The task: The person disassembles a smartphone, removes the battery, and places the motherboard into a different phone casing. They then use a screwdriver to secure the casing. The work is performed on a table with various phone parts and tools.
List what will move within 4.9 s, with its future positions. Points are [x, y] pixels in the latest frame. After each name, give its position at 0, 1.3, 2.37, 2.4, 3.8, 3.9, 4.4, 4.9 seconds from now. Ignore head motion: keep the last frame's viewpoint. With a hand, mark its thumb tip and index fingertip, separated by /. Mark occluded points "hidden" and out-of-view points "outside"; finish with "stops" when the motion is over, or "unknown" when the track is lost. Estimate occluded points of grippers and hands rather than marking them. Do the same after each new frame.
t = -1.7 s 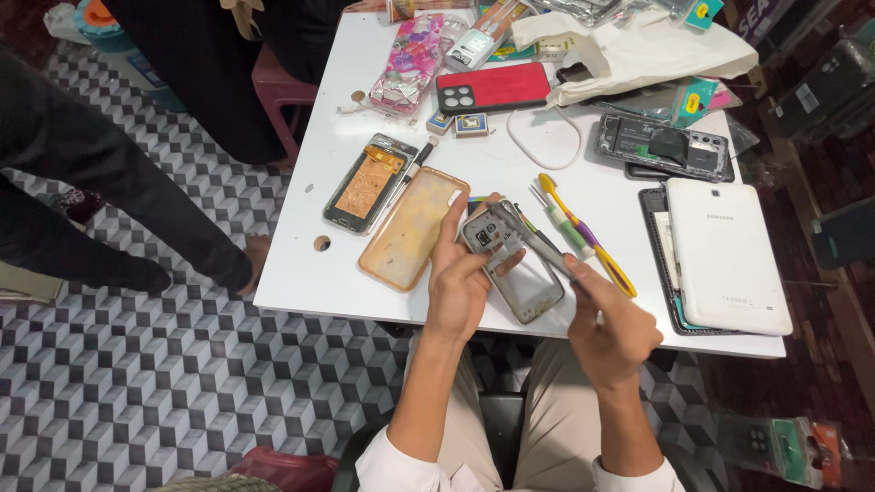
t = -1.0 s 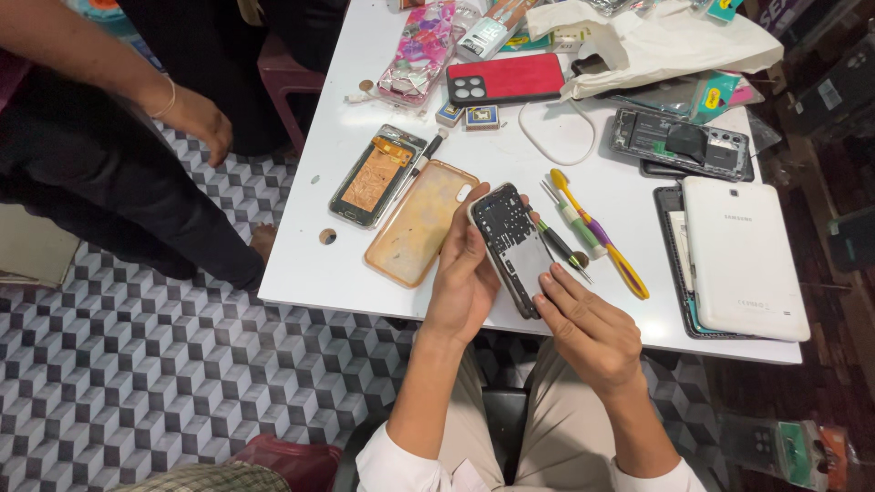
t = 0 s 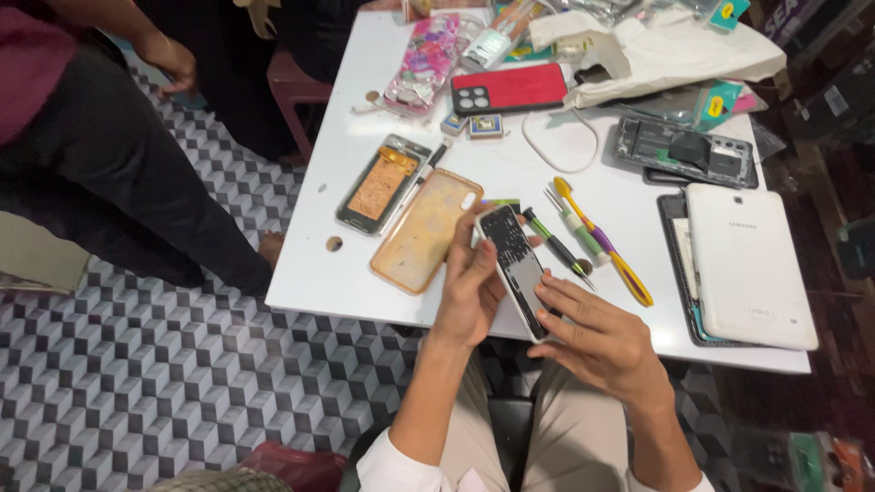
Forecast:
opened smartphone with white casing: [520, 271] [515, 268] [557, 249] [558, 249] [562, 268] [567, 268] [578, 275] [578, 278]
left hand: [487, 243]/[492, 209] [511, 255]/[494, 204] [522, 254]/[519, 217] [523, 255]/[520, 217] [493, 236]/[524, 244] [500, 240]/[528, 251] [512, 246]/[527, 260] [507, 261]/[513, 246]
right hand: [533, 351]/[538, 312] [580, 281]/[561, 261] [616, 268]/[595, 239] [617, 267]/[596, 241] [624, 261]/[613, 243] [633, 258]/[623, 241] [646, 263]/[638, 249] [613, 287]/[661, 258]

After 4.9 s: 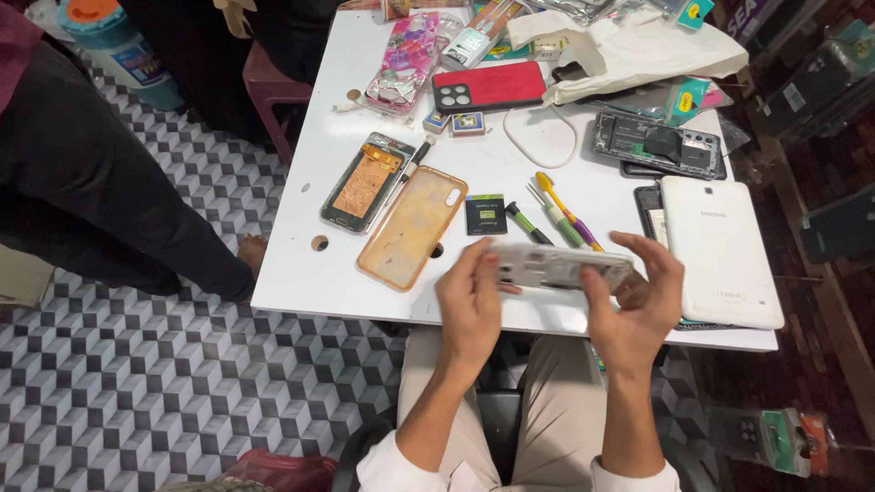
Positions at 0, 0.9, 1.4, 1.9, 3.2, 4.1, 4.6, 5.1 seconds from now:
opened smartphone with white casing: [558, 268] [510, 226] [446, 224] [509, 248] [513, 272] [418, 205] [505, 245] [524, 291]
black and green precision screwdriver: [529, 228] [529, 228] [544, 229] [444, 488] [598, 394] [554, 257] [594, 279] [604, 278]
left hand: [489, 254]/[494, 239] [444, 248]/[441, 224] [397, 265]/[384, 236] [449, 250]/[459, 226] [486, 299]/[467, 243] [408, 246]/[408, 231] [453, 277]/[454, 257] [452, 318]/[485, 276]
right hand: [592, 275]/[636, 246] [529, 344]/[557, 364] [549, 247]/[557, 217] [446, 486]/outside [607, 410]/[592, 412] [533, 275]/[513, 277] [582, 297]/[560, 289] [596, 298]/[586, 270]

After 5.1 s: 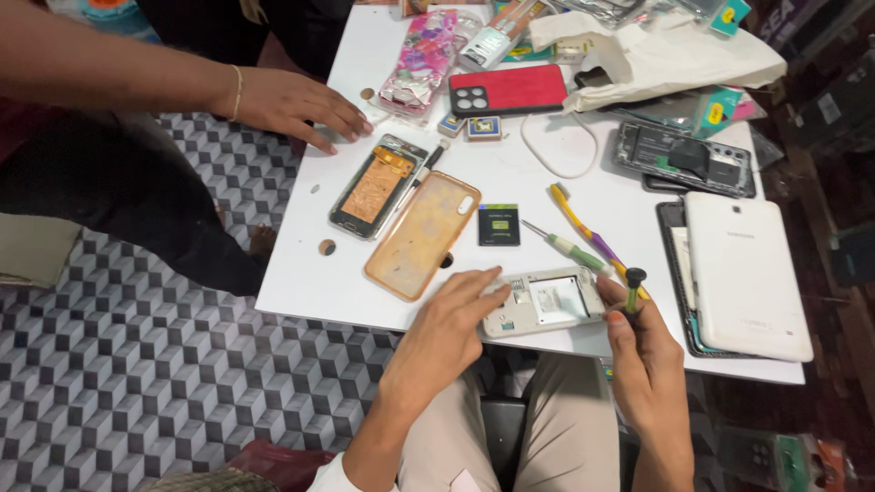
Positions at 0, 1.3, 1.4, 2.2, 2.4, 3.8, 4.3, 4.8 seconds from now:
opened smartphone with white casing: [541, 302] [503, 279] [503, 279] [513, 286] [510, 286] [501, 283] [500, 285] [507, 289]
black and green precision screwdriver: [632, 297] hidden hidden [652, 249] [602, 276] [566, 277] [567, 279] [587, 275]
left hand: [465, 327]/[501, 284] [388, 249]/[385, 246] [391, 247]/[389, 246] [498, 288]/[508, 277] [496, 290]/[509, 277] [493, 316]/[481, 243] [493, 317]/[481, 242] [496, 320]/[468, 244]
right hand: [616, 312]/[606, 282] [487, 477]/[453, 450] [496, 460]/[468, 433] [611, 254]/[620, 250] [576, 276]/[585, 265] [550, 283]/[593, 250] [554, 283]/[599, 253] [575, 274]/[624, 256]

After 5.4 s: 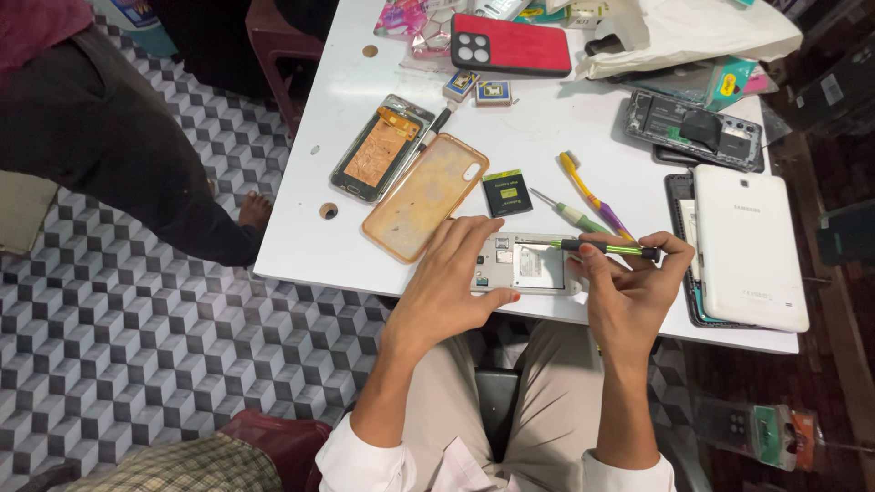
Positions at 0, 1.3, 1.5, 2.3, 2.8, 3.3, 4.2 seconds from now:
opened smartphone with white casing: [518, 264] [524, 263] [529, 263] [538, 260] [534, 261] stops
black and green precision screwdriver: [602, 247] [658, 270] [661, 276] stops
right hand: [592, 246]/[639, 242] [651, 264]/[707, 255] [657, 270]/[712, 262] [656, 270]/[708, 268] [651, 272]/[704, 269] [650, 270]/[705, 267] [646, 274]/[700, 273]

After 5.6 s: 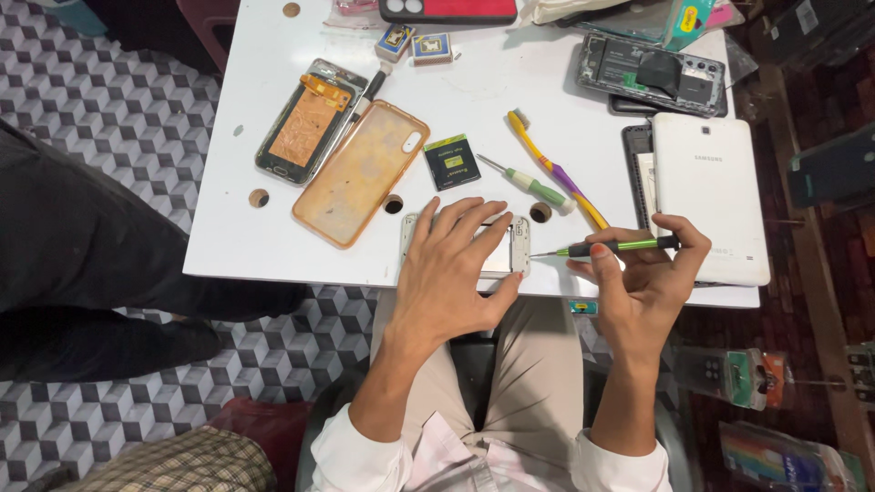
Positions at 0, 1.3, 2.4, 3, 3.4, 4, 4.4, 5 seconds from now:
left hand: [514, 278]/[506, 219] [512, 278]/[502, 220] [508, 280]/[499, 221] [493, 248]/[502, 218] [506, 270]/[520, 244] [507, 278]/[511, 245] stops

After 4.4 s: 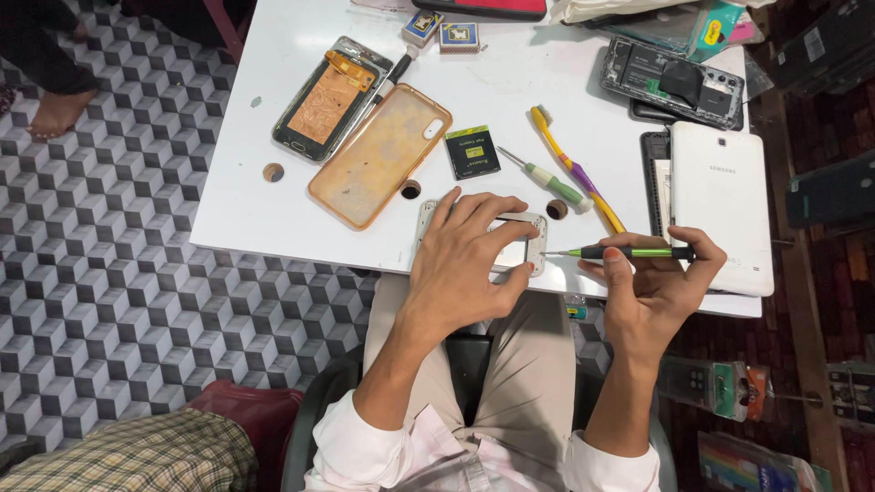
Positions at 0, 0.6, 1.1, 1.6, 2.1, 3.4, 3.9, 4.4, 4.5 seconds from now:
opened smartphone with white casing: [484, 239] [484, 240] [483, 242] [482, 242] [478, 243] [504, 228] [510, 236] stops
black and green precision screwdriver: [619, 253] [617, 250] [620, 250] [618, 251] [576, 228] [587, 196] [591, 208] [608, 216] [613, 221]
left hand: [525, 271]/[530, 239] [524, 271]/[530, 239] [523, 272]/[529, 241] [523, 273]/[527, 241] [513, 275]/[520, 238] [446, 294]/[485, 189] [507, 269]/[495, 211] stops
right hand: [613, 247]/[667, 236] [607, 246]/[661, 229] [616, 244]/[676, 221] [614, 246]/[671, 222] [565, 239]/[606, 194] [581, 227]/[598, 156] [581, 241]/[608, 170] [584, 237]/[638, 180] [582, 236]/[650, 182]

